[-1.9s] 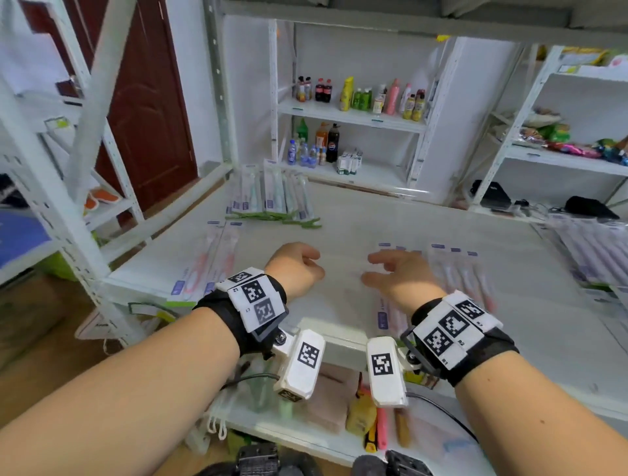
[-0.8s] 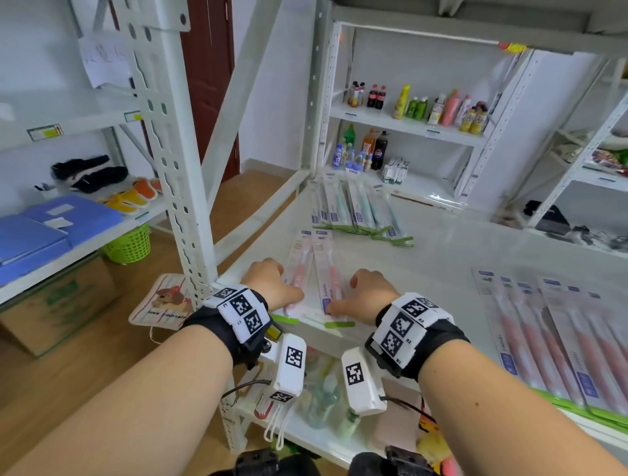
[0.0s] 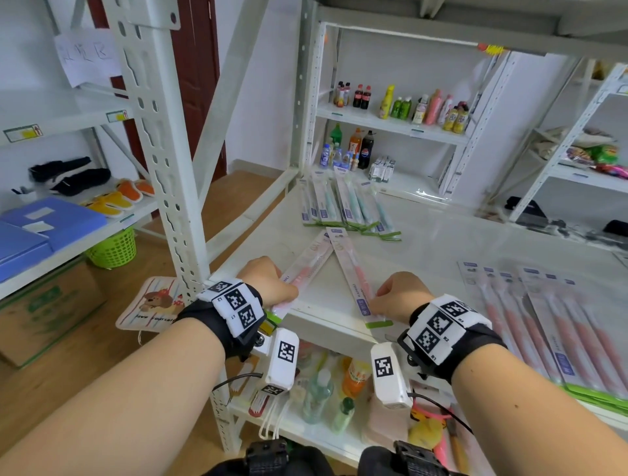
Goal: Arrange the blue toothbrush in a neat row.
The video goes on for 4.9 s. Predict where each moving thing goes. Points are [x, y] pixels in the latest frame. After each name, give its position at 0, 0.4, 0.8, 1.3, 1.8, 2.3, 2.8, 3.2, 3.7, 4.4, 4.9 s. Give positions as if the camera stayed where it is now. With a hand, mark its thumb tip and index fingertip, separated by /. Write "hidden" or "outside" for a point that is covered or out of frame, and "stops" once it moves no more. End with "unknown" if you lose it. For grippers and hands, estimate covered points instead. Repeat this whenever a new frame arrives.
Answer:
pink toothbrush pack: [304, 271] [307, 269] [320, 245] [436, 261] [510, 302] [516, 310] [522, 312] [523, 315] [524, 317] [528, 318] [520, 303]
pink toothbrush pack: [354, 275] [365, 274] [390, 249] [504, 288] [549, 315] [544, 316] [546, 318] [545, 321] [548, 323] [553, 324] [544, 309]
left hand: [295, 291]/[282, 284] [294, 292]/[283, 287] [313, 279]/[305, 284] [428, 282]/[432, 286] [506, 315]/[510, 299] [512, 321]/[513, 303] [522, 326]/[519, 304] [523, 328]/[517, 325] [513, 318]/[503, 302] [526, 340]/[526, 324] [522, 324]/[500, 298]
right hand: [368, 306]/[375, 310] [374, 306]/[390, 309] [401, 293]/[414, 291] [523, 324]/[531, 297] [560, 345]/[554, 319] [550, 354]/[551, 326] [557, 354]/[552, 333] [568, 350]/[556, 337] [618, 339]/[614, 320] [608, 371]/[607, 336] [606, 355]/[603, 339]

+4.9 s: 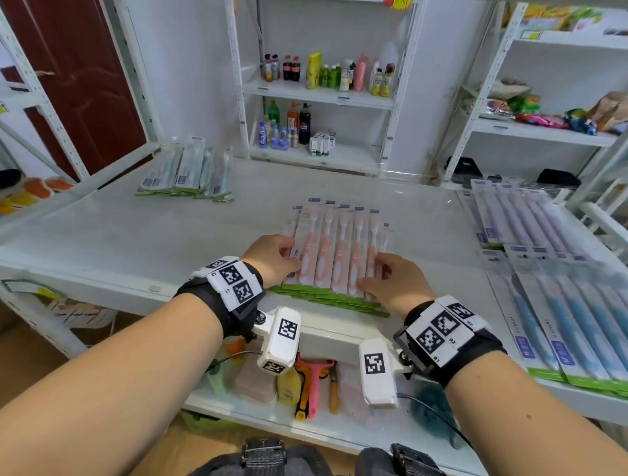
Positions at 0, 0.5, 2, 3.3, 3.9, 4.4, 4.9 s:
pink toothbrush pack: [309, 243] [331, 212] [336, 192] stops
pink toothbrush pack: [326, 245] [346, 214] [346, 193] stops
bunch of pink toothbrush packs: [337, 254] [355, 221] [359, 199] stops
bunch of teal toothbrush packs: [188, 170] [188, 170] [188, 170] [185, 169] [179, 170] [155, 192] [129, 214]
teal toothbrush pack: hidden hidden hidden [186, 163] [179, 166] [155, 187] [125, 212]
teal toothbrush pack: hidden hidden hidden [208, 166] [201, 168] [185, 190] [162, 213]
left hand: [299, 262]/[294, 241] [322, 229]/[315, 228] [310, 215]/[300, 197] [163, 176]/[157, 170] [170, 186]/[165, 169] [144, 210]/[138, 187] [108, 236]/[109, 205]
right hand: [360, 279]/[373, 266] [375, 242]/[388, 231] [350, 220]/[362, 199] [200, 177]/[214, 170] [187, 188]/[197, 180] [170, 215]/[176, 204] [135, 233]/[152, 219]

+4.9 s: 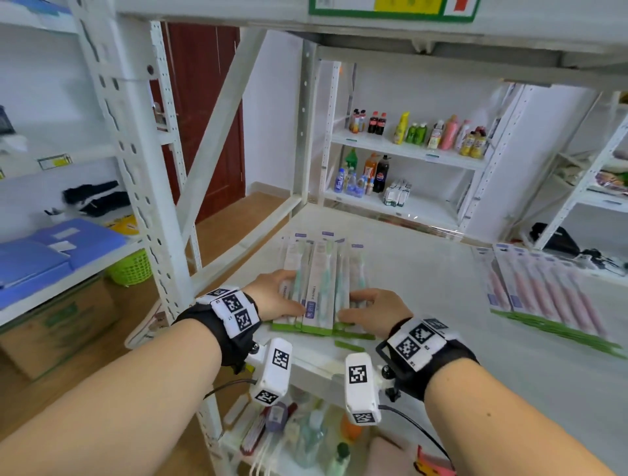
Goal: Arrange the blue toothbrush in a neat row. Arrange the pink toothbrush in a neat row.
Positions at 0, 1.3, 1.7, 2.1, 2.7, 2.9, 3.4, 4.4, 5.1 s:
bunch of teal toothbrush packs: [321, 285] [289, 287] stops
teal toothbrush pack: [320, 283] [280, 236] [415, 321] [442, 337] [449, 351] [447, 353] [453, 356] [440, 321] [440, 321]
teal toothbrush pack: [357, 290] [393, 307] [465, 351] [472, 358] [478, 362] [478, 364] [481, 365] [456, 322] [456, 322]
left hand: [305, 308]/[294, 269] [274, 244]/[265, 263] [396, 334]/[396, 345] [418, 352]/[423, 362] [433, 366]/[430, 332] [446, 365]/[432, 327] [460, 381]/[447, 332] [302, 289]/[303, 283] [291, 289]/[269, 288]
right hand: [337, 311]/[343, 293] [398, 322]/[394, 303] [471, 367]/[461, 347] [465, 367]/[476, 342] [466, 378]/[465, 344] [464, 377]/[465, 343] [465, 377]/[466, 343] [362, 306]/[369, 305] [300, 306]/[314, 311]

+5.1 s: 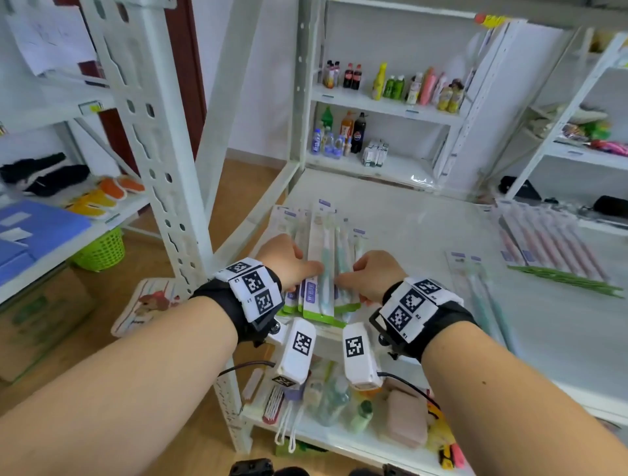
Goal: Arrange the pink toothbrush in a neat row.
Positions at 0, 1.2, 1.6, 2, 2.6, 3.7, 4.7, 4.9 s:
teal toothbrush pack: [469, 290] [469, 290] [469, 290] [469, 290] [469, 290] [491, 312] [477, 279] [477, 279]
teal toothbrush pack: [490, 299] [490, 299] [490, 299] [490, 299] [490, 299] [511, 316] [494, 282] [494, 282]
teal toothbrush pack: [319, 260] [417, 269] [439, 284] [438, 290] [437, 295] [438, 300] [437, 269] [437, 269]
teal toothbrush pack: [342, 263] [461, 283] [471, 297] [468, 301] [472, 305] [463, 286] stops
left hand: [324, 265]/[302, 266] [402, 276]/[408, 284] [428, 293]/[441, 299] [428, 293]/[440, 290] [430, 298]/[439, 278] [461, 311]/[440, 276] [277, 271]/[270, 256] [277, 269]/[263, 254]
right hand: [335, 282]/[350, 285] [454, 298]/[470, 278] [463, 313]/[469, 283] [466, 322]/[464, 302] [486, 315]/[481, 303] [492, 323]/[497, 298] [306, 270]/[336, 276] [303, 275]/[326, 278]

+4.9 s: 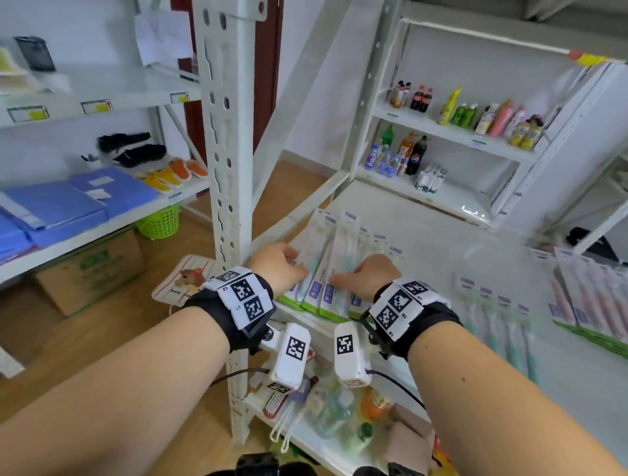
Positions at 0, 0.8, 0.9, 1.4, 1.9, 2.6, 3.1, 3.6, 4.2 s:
teal toothbrush pack: [307, 255] [307, 256] [307, 255] [309, 230] [400, 260] [436, 311] [439, 321] [446, 319] [449, 318]
teal toothbrush pack: [341, 265] [346, 264] [340, 263] [370, 241] [456, 299] [454, 321] [456, 328] stops
left hand: [306, 266]/[295, 250] [311, 279]/[297, 278] [311, 278]/[296, 280] [291, 246]/[289, 240] [384, 276]/[386, 282] [419, 324]/[417, 298] [419, 331]/[421, 322] [455, 385]/[463, 324] [457, 385]/[463, 324]
right hand: [329, 278]/[351, 286] [323, 275]/[355, 280] [321, 275]/[354, 280] [363, 251]/[374, 252] [452, 313]/[463, 302] [455, 339]/[465, 311] [487, 339]/[492, 324] [477, 356]/[478, 326] [463, 367]/[458, 335]

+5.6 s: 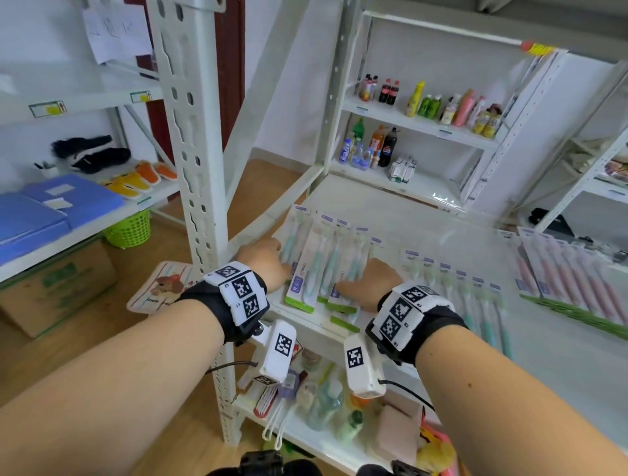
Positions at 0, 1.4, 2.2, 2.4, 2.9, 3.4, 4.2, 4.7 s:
teal toothbrush pack: [289, 240] [381, 250] [396, 296] stops
teal toothbrush pack: [313, 261] [516, 294] [514, 324] [504, 327] [499, 327] [497, 327] stops
left hand: [291, 264]/[279, 253] [363, 262]/[362, 273] [382, 305]/[389, 307] [382, 304]/[382, 290] [382, 303]/[383, 289] [383, 305]/[383, 292] [384, 310]/[387, 307] [384, 308]/[386, 289]
right hand: [337, 286]/[354, 293] [510, 316]/[512, 317] [511, 342]/[510, 339] [501, 340]/[504, 337] [496, 339]/[502, 335] [488, 339]/[503, 325] [484, 340]/[500, 326] [483, 339]/[499, 326]

